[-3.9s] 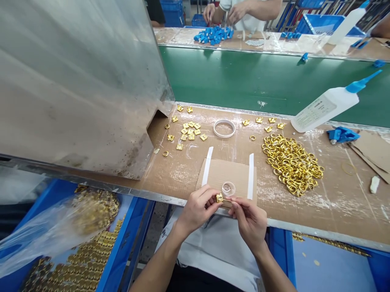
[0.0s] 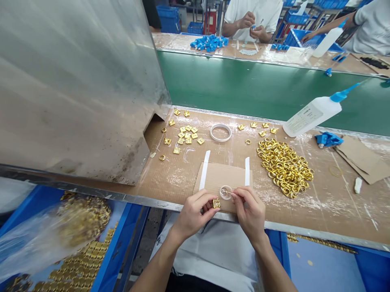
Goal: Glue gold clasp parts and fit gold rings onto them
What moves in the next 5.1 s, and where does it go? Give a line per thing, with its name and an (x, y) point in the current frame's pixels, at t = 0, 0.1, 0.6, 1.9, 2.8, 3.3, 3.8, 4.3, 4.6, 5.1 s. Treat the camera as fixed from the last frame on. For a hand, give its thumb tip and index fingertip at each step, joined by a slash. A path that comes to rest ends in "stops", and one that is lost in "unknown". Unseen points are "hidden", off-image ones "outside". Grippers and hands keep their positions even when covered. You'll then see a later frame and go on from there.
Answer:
thin glue applicator stick: (229, 192) (230, 192) (232, 192) (225, 204) stops
right hand: (235, 192)/(231, 196) (236, 192)/(233, 197) (242, 192)/(238, 193) (232, 207)/(228, 206) (230, 206)/(226, 207) (230, 207)/(226, 207) (231, 207)/(227, 206) (229, 207)/(227, 207) (230, 208)/(226, 208) (235, 206)/(232, 206)

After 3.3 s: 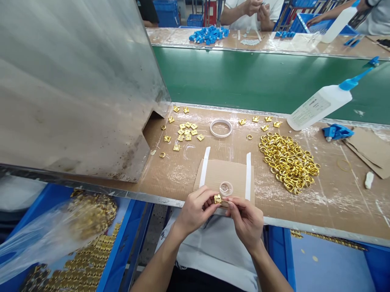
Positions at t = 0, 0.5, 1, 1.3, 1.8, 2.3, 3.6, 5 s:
thin glue applicator stick: (224, 200) (224, 200) (224, 200) (224, 201) (226, 200) (229, 188) (229, 196) (224, 200)
right hand: (230, 203)/(226, 203) (231, 203)/(227, 202) (229, 204)/(227, 203) (230, 204)/(226, 204) (235, 202)/(232, 202) (235, 189)/(229, 191) (240, 199)/(237, 198) (232, 203)/(228, 202)

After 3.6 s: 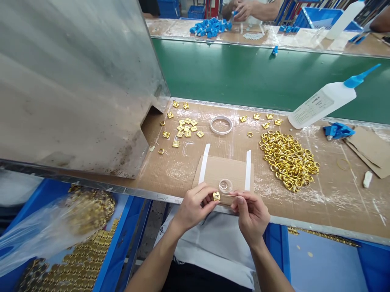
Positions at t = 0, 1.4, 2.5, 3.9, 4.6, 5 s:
right hand: (239, 196)/(236, 196) (231, 200)/(227, 200) (230, 201)/(226, 201) (229, 203)/(225, 203) (234, 201)/(231, 200) (235, 190)/(236, 181)

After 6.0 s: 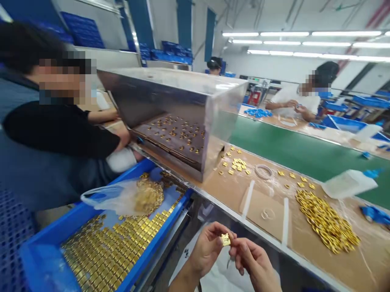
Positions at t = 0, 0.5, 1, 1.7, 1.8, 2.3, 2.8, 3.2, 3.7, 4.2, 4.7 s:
square gold clasp part: (225, 239) (156, 225) (150, 225) (217, 210) (229, 212) (265, 232) (272, 230) (262, 229) (261, 228) (260, 228) (258, 226)
gold ring: hidden hidden hidden (237, 210) (249, 216) (286, 241) (285, 236) (274, 234) (270, 232) (265, 227) (262, 225)
left hand: (223, 241)/(228, 236) (151, 225)/(155, 223) (145, 225)/(151, 222) (216, 207)/(220, 207) (228, 209)/(231, 208) (267, 235)/(264, 229) (271, 234)/(272, 225) (262, 232)/(262, 224) (261, 230)/(260, 223) stops
right hand: (240, 242)/(228, 250) (166, 142)/(161, 142) (150, 141)/(152, 141) (238, 206)/(235, 208) (250, 212)/(247, 215) (296, 245)/(284, 242) (292, 245)/(287, 233) (273, 233)/(269, 231) (271, 233)/(267, 225) (267, 228)/(264, 227) (264, 224)/(261, 231)

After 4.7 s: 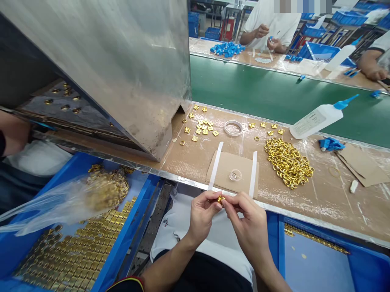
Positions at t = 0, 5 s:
square gold clasp part: (220, 200) (148, 219)
gold ring: (223, 199) (152, 214)
left hand: (223, 205)/(222, 197) (133, 221)/(158, 217)
right hand: (224, 200)/(222, 206) outside

